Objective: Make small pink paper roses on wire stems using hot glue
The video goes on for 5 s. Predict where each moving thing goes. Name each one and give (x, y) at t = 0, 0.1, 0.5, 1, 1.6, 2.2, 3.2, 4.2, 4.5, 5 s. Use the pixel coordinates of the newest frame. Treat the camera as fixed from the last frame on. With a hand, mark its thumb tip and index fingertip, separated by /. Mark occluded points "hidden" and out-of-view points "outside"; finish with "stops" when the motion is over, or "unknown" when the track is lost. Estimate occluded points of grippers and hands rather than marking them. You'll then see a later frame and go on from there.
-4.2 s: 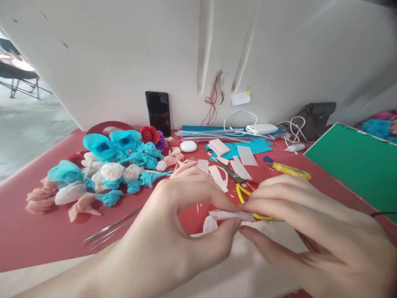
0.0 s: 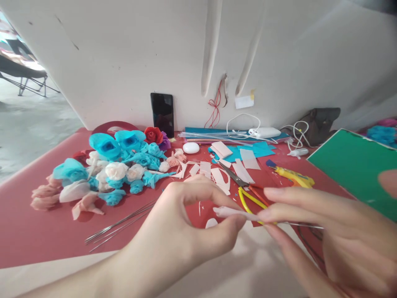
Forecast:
pink paper rosebud on wire stem: (233, 213) (233, 213) (233, 213) (219, 195) (201, 181) stops
left hand: (237, 216)/(245, 233) (237, 216)/(246, 234) (238, 219)/(241, 235) (224, 196)/(226, 203) (207, 180)/(206, 187) (204, 181)/(204, 177) stops

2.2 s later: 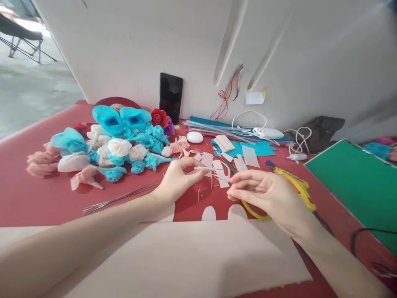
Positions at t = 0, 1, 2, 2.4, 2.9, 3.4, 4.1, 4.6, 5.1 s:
right hand: (231, 191)/(230, 184) (226, 184)/(231, 188) (223, 184)/(231, 189) (226, 175)/(223, 184) (225, 179)/(225, 185) (227, 175)/(224, 182) (227, 176)/(231, 187) (222, 184)/(224, 187) (224, 180)/(230, 187)

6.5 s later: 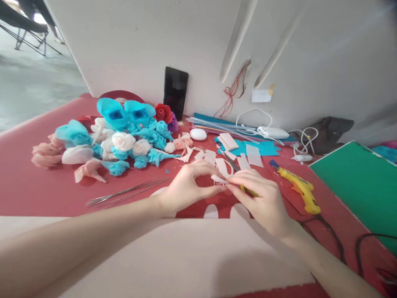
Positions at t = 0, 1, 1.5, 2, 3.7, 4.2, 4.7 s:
pink paper rosebud on wire stem: (219, 180) (264, 197) (257, 186) (263, 191) (278, 219) (252, 177) (256, 175)
left hand: (227, 187)/(228, 183) (266, 212)/(271, 203) (264, 202)/(267, 202) (263, 202)/(272, 206) (260, 202)/(276, 210) (247, 193)/(267, 159) (252, 189)/(266, 153)
right hand: (230, 184)/(226, 187) (249, 204)/(242, 204) (250, 205)/(249, 207) (251, 206)/(257, 188) unknown

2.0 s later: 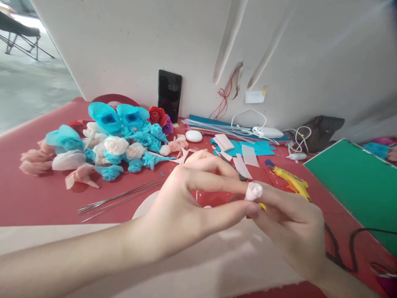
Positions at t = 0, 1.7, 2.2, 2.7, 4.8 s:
pink paper rosebud on wire stem: (253, 192) (266, 220) (243, 178) (245, 177) (231, 275)
left hand: (253, 203)/(261, 207) (250, 203)/(265, 211) (238, 194)/(256, 160) (243, 191)/(254, 155) (208, 215)/(210, 220)

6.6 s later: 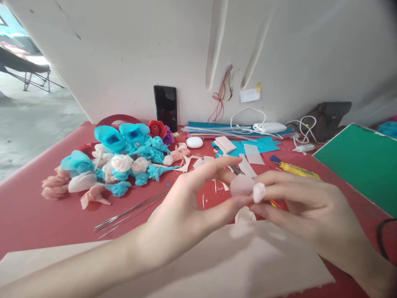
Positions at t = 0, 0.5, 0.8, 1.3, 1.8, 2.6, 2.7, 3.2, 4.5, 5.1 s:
pink paper rosebud on wire stem: (259, 193) (263, 198) (262, 199) (264, 204) (258, 196) (251, 192) stops
pink paper petal: (241, 186) (249, 189) (253, 194) (254, 203) (249, 197) (245, 193) (245, 193) (246, 194) (262, 201) (260, 199)
left hand: (244, 197)/(246, 167) (251, 197)/(278, 198) (256, 203)/(287, 203) (262, 210)/(279, 206) (260, 210)/(277, 210) (258, 201)/(277, 226) (259, 203)/(277, 229) (258, 204)/(277, 225) (260, 219)/(275, 225) (256, 213)/(266, 218)
right hand: (248, 203)/(252, 208) (253, 208)/(252, 216) (250, 207)/(252, 219) (243, 202)/(238, 206) (247, 205)/(243, 210) (245, 209)/(244, 220) (244, 208)/(243, 217) (245, 209)/(244, 219) (256, 223)/(258, 238) (253, 218)/(251, 228)

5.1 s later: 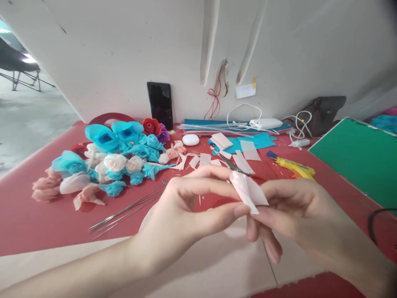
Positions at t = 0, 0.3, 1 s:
pink paper rosebud on wire stem: (243, 188) (237, 210) (242, 221)
pink paper petal: (252, 195) (243, 216) (249, 223)
left hand: (248, 208)/(257, 213) (250, 226)/(253, 222) (245, 231)/(263, 222)
right hand: (245, 213)/(243, 224) (251, 233)/(248, 238) (253, 238)/(256, 250)

